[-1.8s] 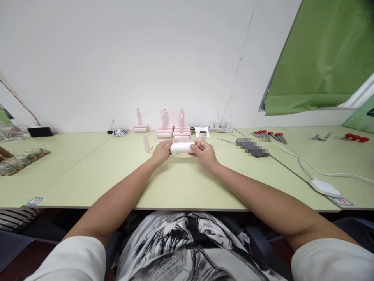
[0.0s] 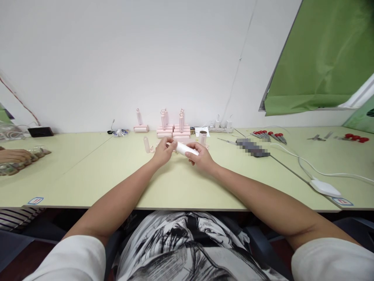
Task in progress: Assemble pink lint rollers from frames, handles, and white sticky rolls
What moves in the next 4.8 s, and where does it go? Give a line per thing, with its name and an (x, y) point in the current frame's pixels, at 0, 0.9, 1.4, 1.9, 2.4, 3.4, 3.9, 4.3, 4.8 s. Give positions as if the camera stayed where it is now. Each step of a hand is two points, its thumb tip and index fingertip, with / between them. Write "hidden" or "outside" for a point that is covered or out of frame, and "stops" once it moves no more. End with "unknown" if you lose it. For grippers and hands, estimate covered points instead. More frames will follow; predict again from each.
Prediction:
white sticky roll: (187, 150) (188, 160) (188, 157) (187, 158) stops
left hand: (176, 142)/(173, 144) (185, 152)/(181, 151) (184, 151)/(181, 150) (184, 151)/(183, 148) (182, 149)/(181, 147) (174, 155)/(172, 148) (171, 155)/(169, 153) (168, 149)/(169, 151) (173, 144)/(173, 144)
right hand: (186, 153)/(186, 148) (183, 164)/(182, 144) (181, 161)/(182, 143) (181, 160)/(183, 144) (181, 161)/(181, 144) (182, 160)/(182, 144) (182, 161)/(182, 144) (181, 161)/(182, 144) (181, 164)/(179, 147)

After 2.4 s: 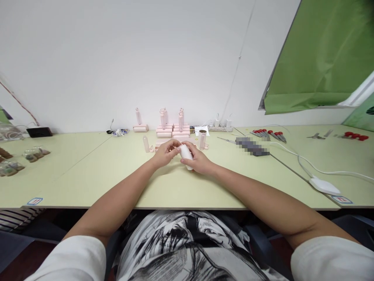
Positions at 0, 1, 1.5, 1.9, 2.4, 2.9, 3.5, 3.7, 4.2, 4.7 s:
pink lint roller frame: hidden (167, 149) (165, 149) (168, 146) (169, 145) (171, 152) (174, 154) (175, 154) (181, 159) (181, 159)
left hand: (181, 149)/(181, 147) (173, 154)/(172, 148) (171, 155)/(169, 152) (168, 148)/(168, 150) (172, 144)/(172, 144) (177, 145)/(178, 146) (181, 146)/(179, 136) (183, 149)/(180, 139) (179, 146)/(181, 138) (179, 147)/(182, 142)

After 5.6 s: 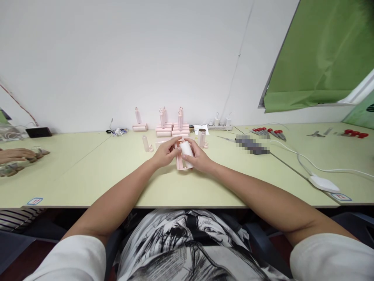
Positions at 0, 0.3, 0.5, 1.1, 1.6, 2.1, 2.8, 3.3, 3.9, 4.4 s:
white sticky roll: (187, 154) (187, 154) (187, 154) (187, 154) (187, 154) (187, 154) (188, 154) (194, 149) (190, 153) (187, 153)
pink lint roller frame: (181, 158) (181, 158) (181, 158) (180, 157) (179, 157) (179, 157) (181, 158) (189, 153) (185, 157) (185, 154)
left hand: (179, 148)/(181, 138) (180, 147)/(182, 138) (180, 147)/(182, 138) (177, 144)/(181, 138) (177, 143)/(180, 138) (178, 144)/(181, 138) (182, 148)/(182, 135) (195, 161)/(192, 150) (193, 161)/(183, 162) (186, 150)/(179, 156)
right hand: (182, 156)/(183, 140) (182, 156)/(183, 138) (182, 156)/(183, 138) (182, 156)/(183, 138) (182, 157)/(183, 138) (182, 157)/(183, 138) (183, 153)/(184, 140) (191, 143)/(194, 139) (188, 145)/(189, 144) (191, 148)/(177, 156)

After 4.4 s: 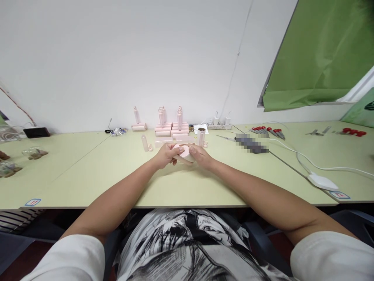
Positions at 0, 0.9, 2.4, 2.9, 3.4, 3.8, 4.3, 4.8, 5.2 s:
pink lint roller frame: (184, 154) (186, 157) (186, 159) (187, 162) stops
right hand: (190, 148)/(176, 156) (182, 150)/(181, 154) (181, 154)/(182, 157) stops

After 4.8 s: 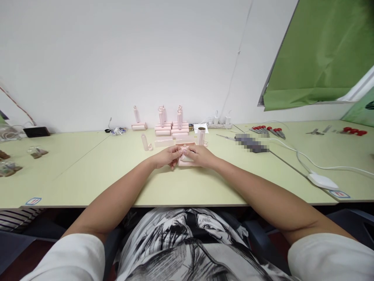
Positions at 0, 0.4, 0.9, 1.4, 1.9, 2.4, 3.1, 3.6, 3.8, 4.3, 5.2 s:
left hand: (186, 151)/(181, 155) (185, 153)/(183, 154) (187, 152)/(182, 152) (189, 155)/(183, 153) (189, 154)/(181, 152) (189, 151)/(180, 151) (188, 151)/(180, 151) (188, 152)/(187, 151) (190, 158)/(189, 146) (190, 159)/(192, 147) (187, 155)/(184, 151)

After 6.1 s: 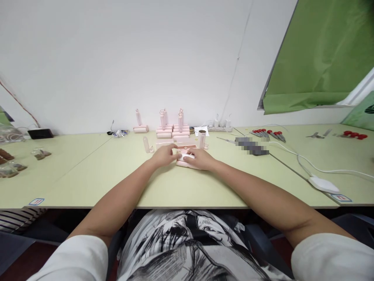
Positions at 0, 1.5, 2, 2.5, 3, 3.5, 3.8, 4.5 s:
translucent pink handle: (146, 144) hidden (163, 142) (171, 150) (175, 148) (177, 151) (177, 151) (179, 145)
small pink ring cap: (151, 149) hidden hidden hidden hidden hidden (153, 147) (167, 145)
right hand: (184, 158)/(187, 157) (184, 159)/(186, 155) (185, 158)/(186, 155) (186, 159)/(188, 158) (183, 157)/(180, 147) (183, 155)/(179, 148) (184, 153)/(181, 148) (186, 149)/(184, 145)

